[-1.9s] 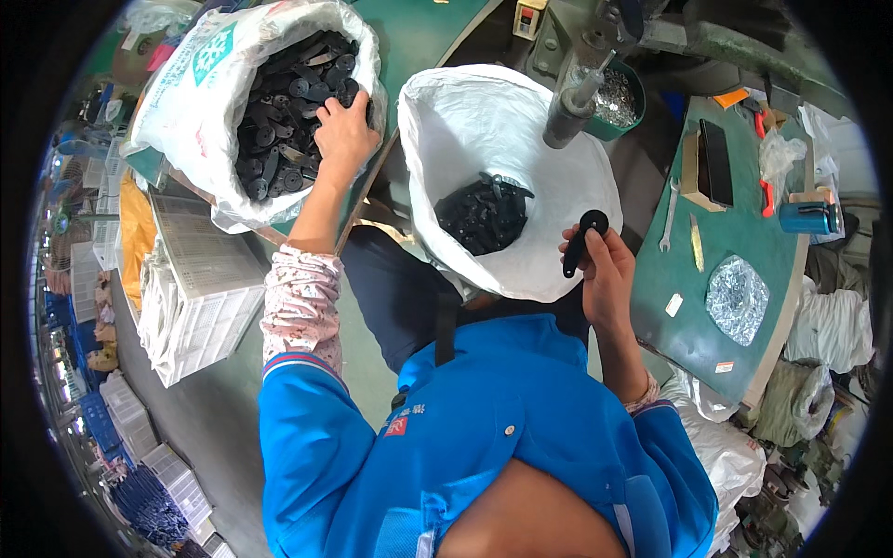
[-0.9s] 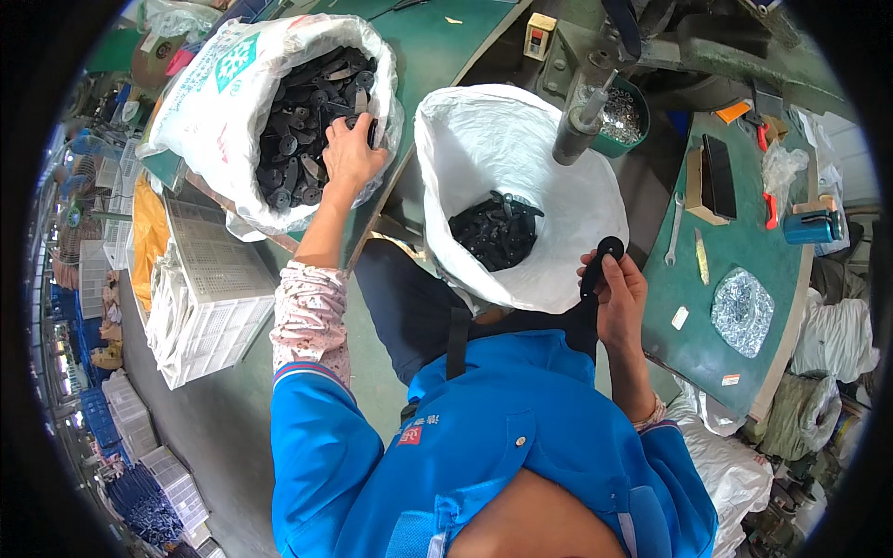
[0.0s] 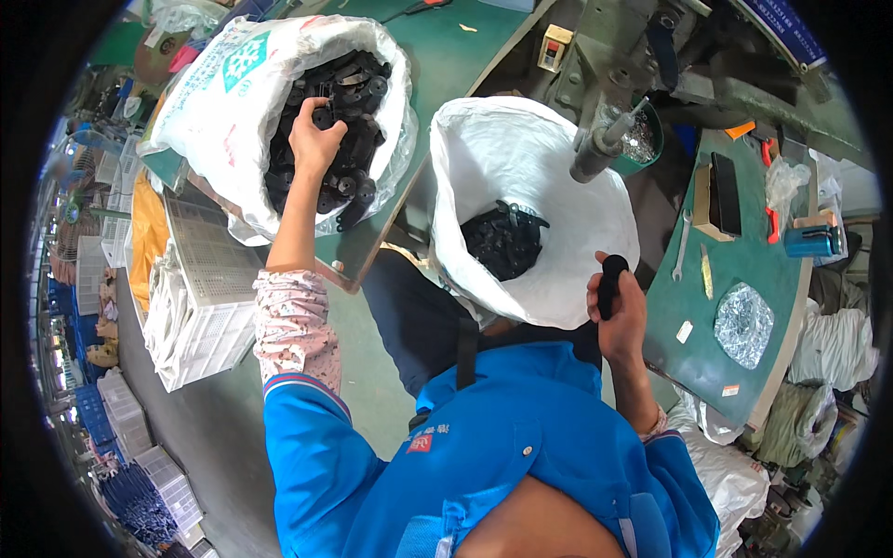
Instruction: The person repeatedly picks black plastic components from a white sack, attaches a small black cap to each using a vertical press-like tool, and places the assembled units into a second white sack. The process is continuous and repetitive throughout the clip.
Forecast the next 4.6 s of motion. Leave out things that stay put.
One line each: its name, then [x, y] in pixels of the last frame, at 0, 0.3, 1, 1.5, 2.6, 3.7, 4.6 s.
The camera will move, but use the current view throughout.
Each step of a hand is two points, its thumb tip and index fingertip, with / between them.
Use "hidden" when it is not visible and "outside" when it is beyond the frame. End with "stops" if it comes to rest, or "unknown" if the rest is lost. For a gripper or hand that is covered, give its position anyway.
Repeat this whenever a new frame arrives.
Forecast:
black plastic component: [610, 285] [594, 288] [555, 274] [550, 321] hidden hidden hidden
bunch of black plastic components: [324, 114] [302, 131] [356, 135] [515, 164] [504, 241] [498, 210] [515, 215]
pair of black plastic components: hidden hidden hidden hidden [588, 162] [621, 108] [617, 75]
left hand: [340, 123]/[326, 103] [320, 127]/[307, 114] [348, 118]/[339, 111] [505, 157]/[496, 136] [512, 259]/[500, 219] [505, 206]/[498, 180] [527, 215]/[518, 190]
right hand: [630, 273]/[601, 258] [614, 267]/[587, 259] [546, 285]/[546, 267] [546, 326]/[534, 320] [590, 174]/[575, 158] [639, 106]/[627, 90] [584, 235]/[574, 208]

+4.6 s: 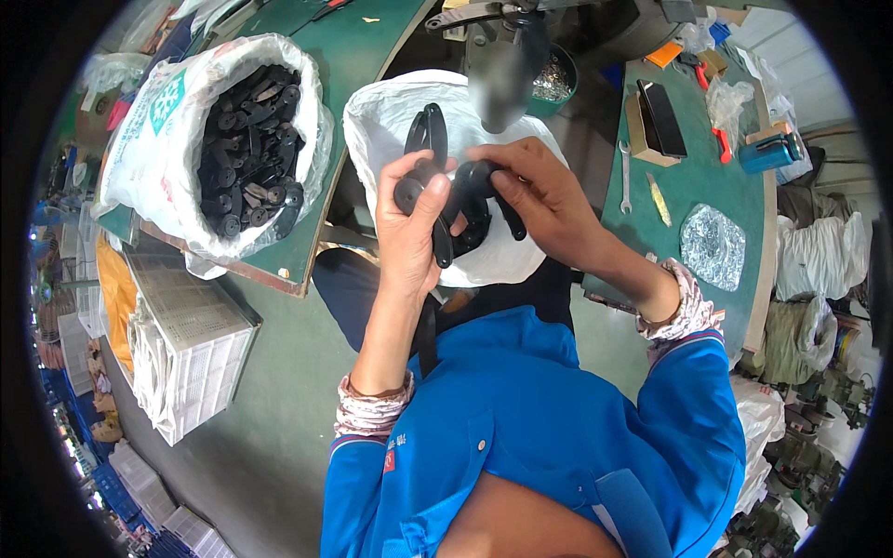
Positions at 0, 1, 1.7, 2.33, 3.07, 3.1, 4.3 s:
bunch of black plastic components: [427, 181] [465, 189] [456, 202] [463, 211] [450, 204] [448, 204] [475, 227]
pair of black plastic components: [483, 184] [500, 78] hidden hidden hidden hidden hidden
black plastic component: hidden hidden hidden [526, 172] [538, 70] [535, 71] hidden
left hand: [437, 178]/[426, 156] [489, 210]/[448, 139] [447, 185]/[452, 157] [473, 208]/[480, 177] [467, 197]/[477, 183] [464, 196]/[475, 183] [483, 195]/[514, 198]
right hand: [500, 183]/[485, 159] [500, 187]/[496, 105] [468, 229]/[475, 191] [529, 158]/[506, 153] [531, 52]/[516, 42] [531, 58]/[516, 49] [533, 146]/[509, 134]

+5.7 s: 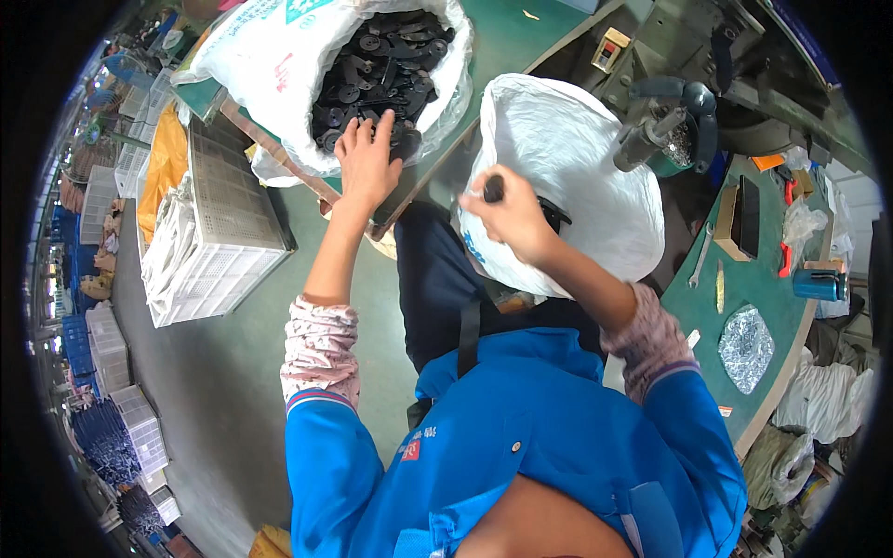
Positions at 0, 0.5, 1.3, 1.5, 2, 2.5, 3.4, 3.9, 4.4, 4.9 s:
white printed sack of black parts: [342, 67] [343, 67] [342, 74] [339, 77] [349, 89] stops
black plastic component: [494, 188] [452, 112] [429, 123] [436, 130] [458, 160] [475, 184] [432, 161] [472, 176] [496, 191] [498, 194]
left hand: [395, 161]/[389, 113] [406, 159]/[409, 124] [386, 173]/[380, 134] [388, 177]/[388, 129] [407, 193]/[422, 157] [402, 195]/[404, 176] [389, 141]/[379, 120] [414, 169]/[423, 127] [416, 181]/[423, 123] [394, 178]/[429, 130]
right hand: [463, 199]/[473, 191] [436, 119]/[439, 129] [424, 133]/[430, 147] [432, 143]/[436, 153] [445, 168]/[450, 180] [454, 186]/[458, 192] [432, 174]/[431, 160] [453, 175]/[476, 170] [477, 182]/[474, 190] [479, 186]/[476, 193]

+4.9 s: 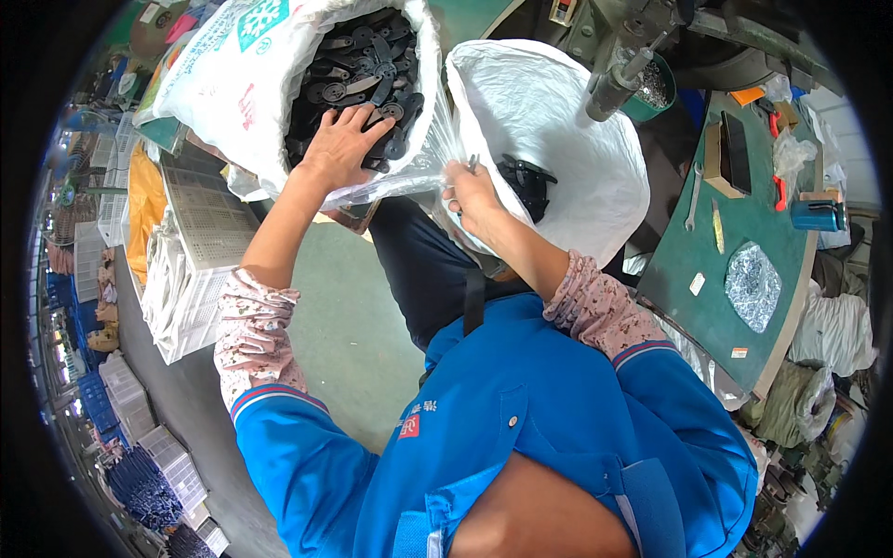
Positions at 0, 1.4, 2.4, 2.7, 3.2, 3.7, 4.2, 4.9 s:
black plastic component: [472, 166] [561, 151] [671, 84] [676, 80] [676, 80] hidden hidden hidden
bunch of black plastic components: hidden [408, 119] [533, 146] [560, 160] [565, 188] [554, 167] [539, 128] [535, 142]
pair of black plastic components: hidden hidden hidden hidden [634, 162] [663, 85] [635, 53] hidden
left hand: [366, 170]/[390, 116] [427, 118]/[403, 95] [540, 125]/[535, 112] [566, 135]/[564, 132] [558, 149]/[584, 172] [554, 137]/[561, 135] [536, 103]/[527, 94] [535, 114]/[536, 112]
right hand: [452, 161]/[450, 169] [557, 160]/[536, 149] [647, 82]/[631, 74] [602, 186]/[572, 166] [646, 158]/[619, 142] [677, 82]/[666, 52] [637, 95]/[623, 84] [606, 220]/[582, 194]

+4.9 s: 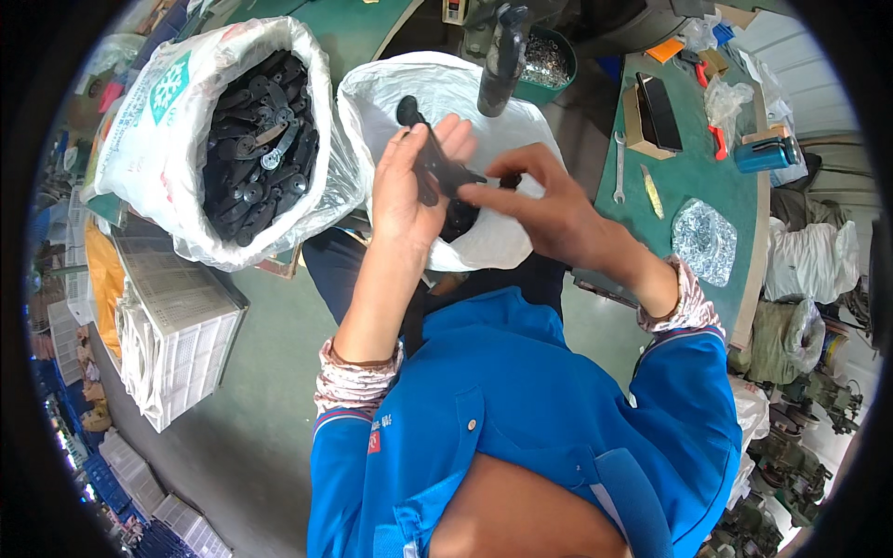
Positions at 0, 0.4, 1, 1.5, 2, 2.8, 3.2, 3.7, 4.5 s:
bunch of black plastic components: [428, 153] [448, 159] [457, 149] [463, 169] hidden hidden hidden hidden hidden
pair of black plastic components: hidden [541, 98] [513, 50] [505, 34] hidden hidden hidden hidden hidden
pair of black plastic components: hidden hidden hidden [499, 150] [532, 49] [535, 31] hidden hidden hidden
left hand: [420, 127]/[426, 122] [457, 145]/[455, 140] [465, 161]/[464, 143] [434, 145]/[469, 134] [460, 159]/[490, 147] [306, 159]/[264, 121] [312, 167]/[300, 95] [303, 163]/[297, 106] [311, 146]/[307, 121]
right hand: [513, 215]/[475, 198] [544, 97]/[538, 57] [526, 58]/[509, 54] [498, 145]/[477, 123] [550, 17]/[534, 7] [564, 36]/[544, 26] [403, 247]/[395, 223] [355, 181]/[350, 193] [363, 187]/[354, 201]

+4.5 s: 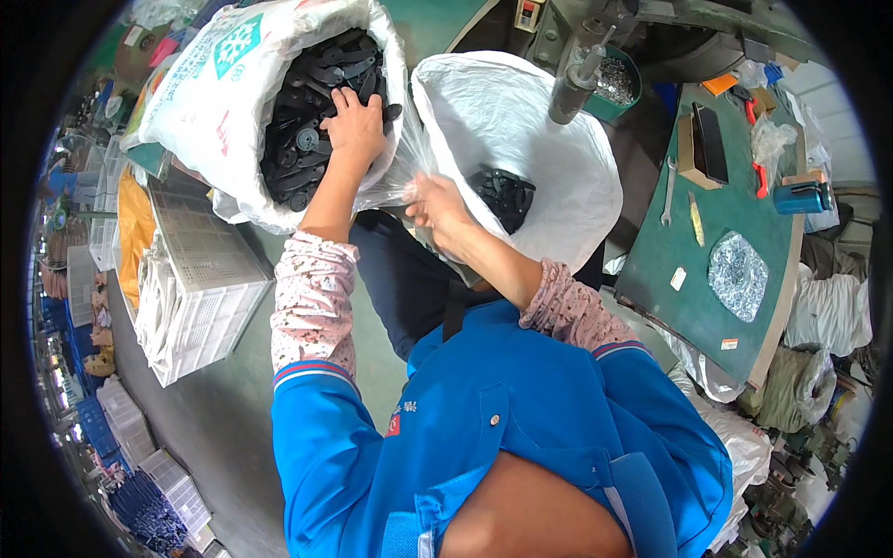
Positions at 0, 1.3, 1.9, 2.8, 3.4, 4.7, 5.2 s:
bunch of black plastic components: [363, 106] [280, 66] [324, 126] [411, 152] [490, 169] [483, 155] [497, 163]
black plastic component: hidden hidden [476, 203] [534, 157] [562, 178] [627, 53] hidden
left hand: [371, 128]/[370, 103] [297, 69]/[281, 66] [312, 94]/[319, 88] [384, 130]/[411, 127] [476, 146]/[497, 149] [475, 138]/[478, 139] [513, 159]/[509, 151]
right hand: [420, 175]/[409, 188] [456, 224]/[443, 230] [449, 195]/[442, 165] [523, 171]/[519, 156] [567, 195]/[540, 186] [615, 4]/[605, 21] [551, 164]/[551, 132]

